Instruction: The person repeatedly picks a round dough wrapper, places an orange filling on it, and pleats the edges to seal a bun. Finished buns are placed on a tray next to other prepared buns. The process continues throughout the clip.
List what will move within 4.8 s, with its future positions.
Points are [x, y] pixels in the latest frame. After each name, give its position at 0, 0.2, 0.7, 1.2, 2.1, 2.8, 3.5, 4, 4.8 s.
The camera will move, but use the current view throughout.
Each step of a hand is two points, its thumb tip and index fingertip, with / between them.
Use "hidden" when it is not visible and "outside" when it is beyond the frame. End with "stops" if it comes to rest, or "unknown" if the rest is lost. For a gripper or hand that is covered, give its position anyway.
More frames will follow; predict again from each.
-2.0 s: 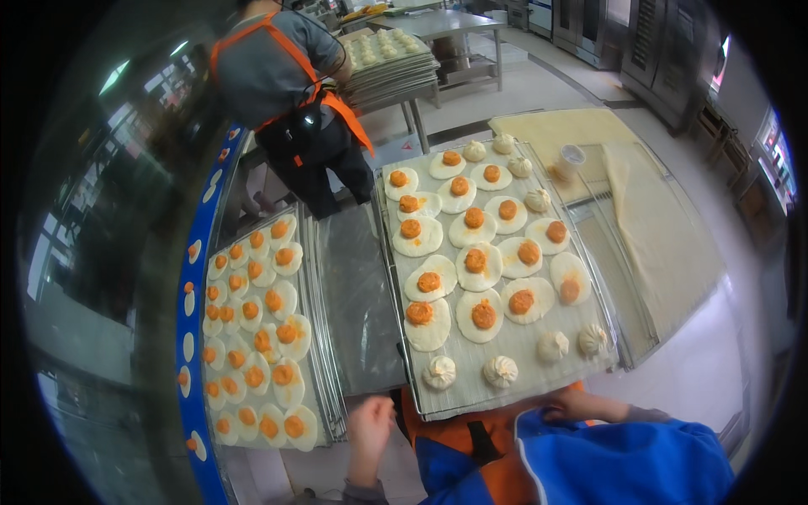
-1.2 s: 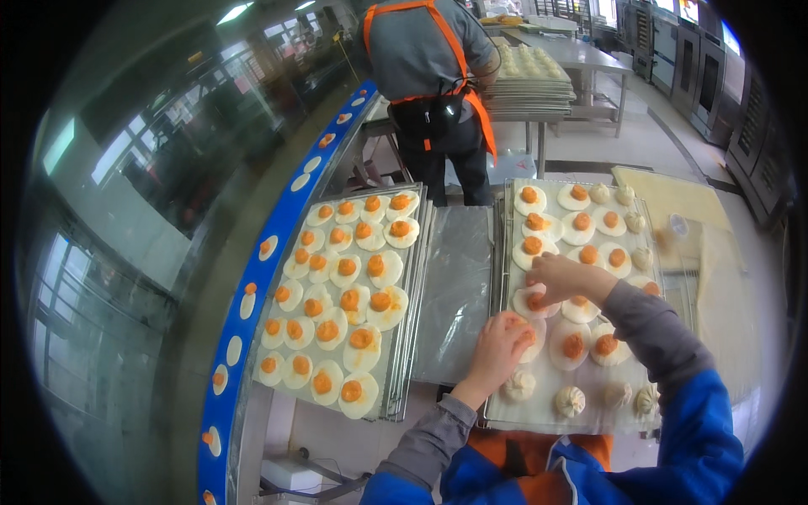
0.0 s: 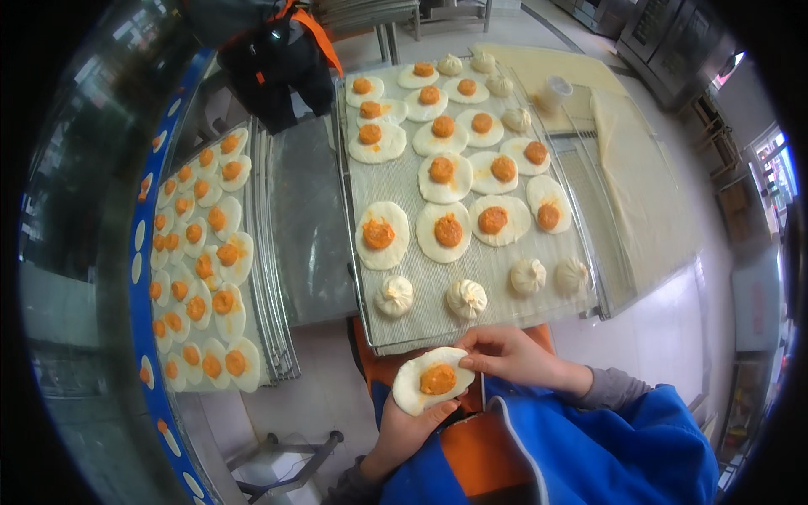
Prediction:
dough wrapper with orange filling (bun): [434, 380] [430, 389] [428, 400] [419, 411] [414, 423] [415, 425] [398, 405] stops
left hand: [451, 395]/[435, 358] [450, 397]/[430, 367] [434, 404]/[423, 381] [423, 409]/[423, 398] [407, 417]/[414, 400] [402, 414]/[408, 386] [397, 412]/[386, 378] [390, 414]/[386, 378] [370, 385]/[399, 382]
right hand: [461, 364]/[453, 356] [452, 377]/[445, 372] [446, 397]/[437, 382] [435, 408]/[423, 395] [425, 420]/[407, 406] [425, 418]/[404, 408] [412, 409]/[407, 395] [416, 417]/[400, 406] [411, 416]/[395, 404]

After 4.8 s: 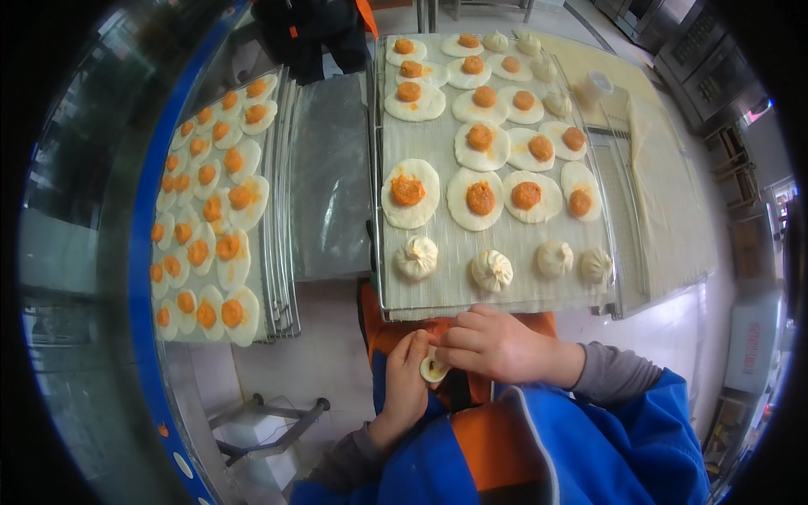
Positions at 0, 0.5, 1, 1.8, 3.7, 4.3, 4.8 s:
dough wrapper with orange filling (bun): [433, 365] [445, 367] [433, 370] [432, 353] [369, 275] [379, 275] [378, 283]
left hand: [411, 332]/[440, 334] [412, 344]/[448, 335] [414, 363]/[438, 335] [392, 361]/[434, 331] [328, 246]/[368, 251] [322, 253]/[379, 250] [318, 266]/[381, 258]
right hand: [457, 367]/[442, 351] [464, 367]/[451, 350] [464, 374]/[453, 361] [457, 369]/[450, 348] [439, 201]/[438, 196] [404, 258]/[396, 252] [421, 286]/[394, 264]

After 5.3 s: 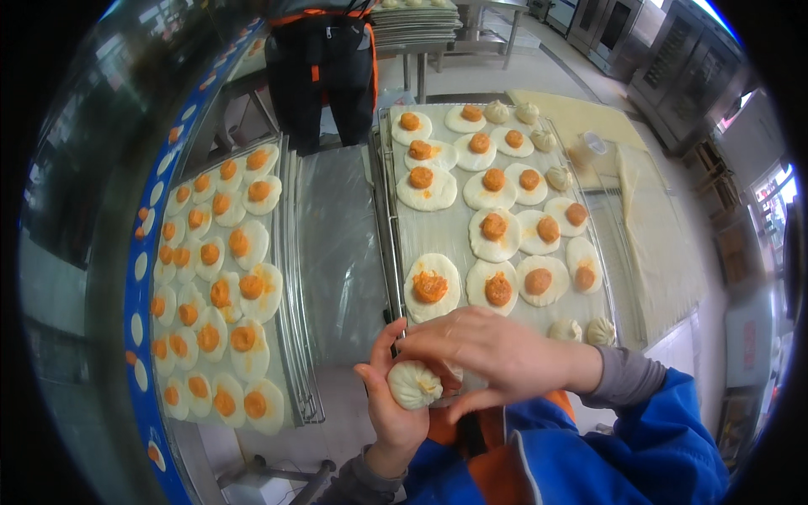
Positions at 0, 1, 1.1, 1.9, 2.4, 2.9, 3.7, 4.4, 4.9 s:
dough wrapper with orange filling (bun): [414, 384] [429, 232] stops
dough wrapper with orange filling (bun): [432, 287] [439, 295] [440, 288] [479, 441] [479, 445] [470, 446] [457, 446] [447, 436] [451, 444]
left hand: [347, 365]/[404, 324] [441, 302]/[422, 270] [444, 294]/[426, 262] [484, 441]/[473, 415] [476, 445]/[476, 429] [466, 443]/[464, 414] [451, 440]/[447, 409] [446, 433]/[449, 410] [434, 418]/[459, 412]
right hand: [444, 399]/[409, 361] [447, 280]/[435, 266] [448, 267]/[441, 260] [499, 441]/[490, 426] [489, 441]/[477, 428] [482, 437]/[473, 426] [472, 442]/[458, 432] [467, 440]/[462, 433] [465, 439]/[453, 428]

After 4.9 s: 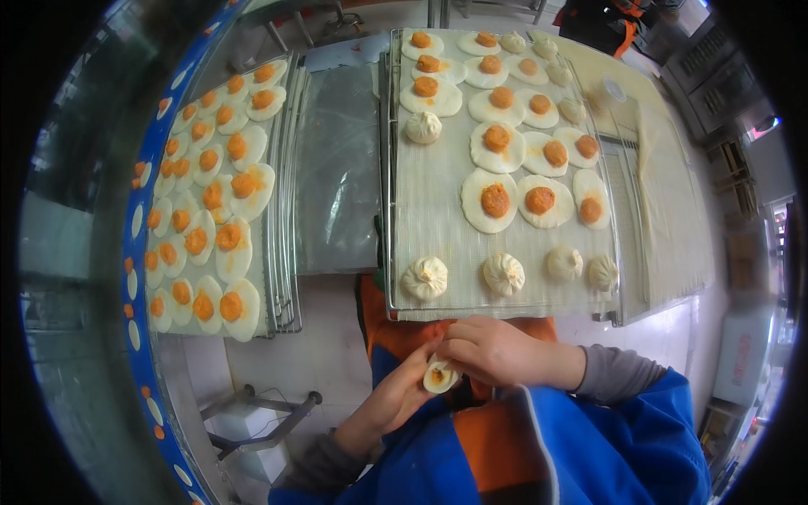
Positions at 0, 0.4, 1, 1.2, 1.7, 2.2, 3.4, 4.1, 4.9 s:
dough wrapper with orange filling (bun): [439, 375] [440, 371] [449, 373] [448, 375] [446, 377] [454, 381] [450, 356] [441, 343] [405, 352]
left hand: [419, 345]/[449, 344] [412, 340]/[446, 343] [417, 346]/[454, 347] [412, 351]/[452, 344] [425, 368]/[454, 355] [427, 337]/[473, 363] [412, 326]/[457, 333] [394, 310]/[446, 313] [343, 326]/[405, 322]
right hand: [457, 370]/[443, 353] [462, 379]/[447, 363] [472, 374]/[460, 364] [475, 375]/[464, 365] [469, 374]/[464, 365] [484, 391]/[473, 379] [514, 199]/[514, 196] [490, 169]/[493, 172] [448, 298]/[444, 291]

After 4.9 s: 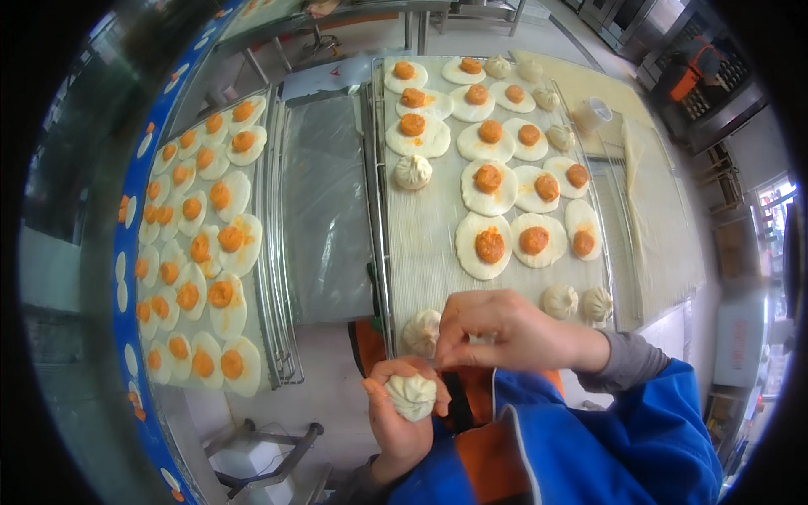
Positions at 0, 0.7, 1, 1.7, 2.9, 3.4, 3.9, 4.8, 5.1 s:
dough wrapper with orange filling (bun): [410, 395] [426, 406] [426, 417] [424, 249] stops
dough wrapper with orange filling (bun): [486, 245] [486, 245] [486, 245] [486, 245] [508, 236] [488, 415] [494, 420] [488, 419] [487, 427]
left hand: [354, 385]/[410, 375] [366, 391]/[426, 386] [351, 392]/[415, 351] [384, 406]/[406, 374] [492, 230]/[478, 190] [481, 424]/[465, 389] [486, 419]/[481, 396] [476, 413]/[478, 388] [473, 415]/[480, 389]
right hand: [449, 362]/[445, 356] [457, 427]/[444, 405] [449, 438]/[405, 402] [453, 247]/[445, 218] [546, 224]/[515, 208] [514, 407]/[503, 388] [505, 416]/[497, 401] [505, 413]/[499, 397] [504, 422]/[492, 407]

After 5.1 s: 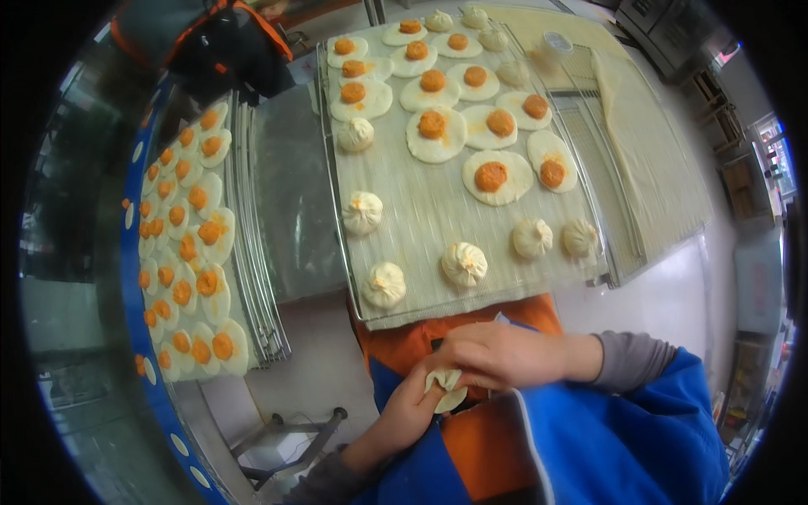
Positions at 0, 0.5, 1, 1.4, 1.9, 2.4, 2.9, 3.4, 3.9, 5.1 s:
dough wrapper with orange filling (bun): [444, 388] [438, 375] [435, 375] [430, 374] [433, 383] [426, 375] [422, 377] [416, 380] [431, 393] [448, 355]
left hand: [440, 375]/[446, 347] [435, 368]/[439, 345] [430, 370]/[439, 343] [427, 378]/[433, 349] [393, 343]/[432, 337] [381, 355]/[433, 344] [374, 365]/[433, 345] [388, 384]/[419, 351] [399, 348]/[449, 375] [412, 330]/[449, 334]
right hand: [464, 383]/[447, 367] [459, 374]/[443, 358] [449, 371]/[439, 356] [460, 381]/[438, 372] [454, 383]/[435, 369] [447, 381]/[434, 366] [449, 383]/[439, 372] [445, 381]/[431, 369] [454, 401]/[436, 391] [505, 169]/[502, 166]

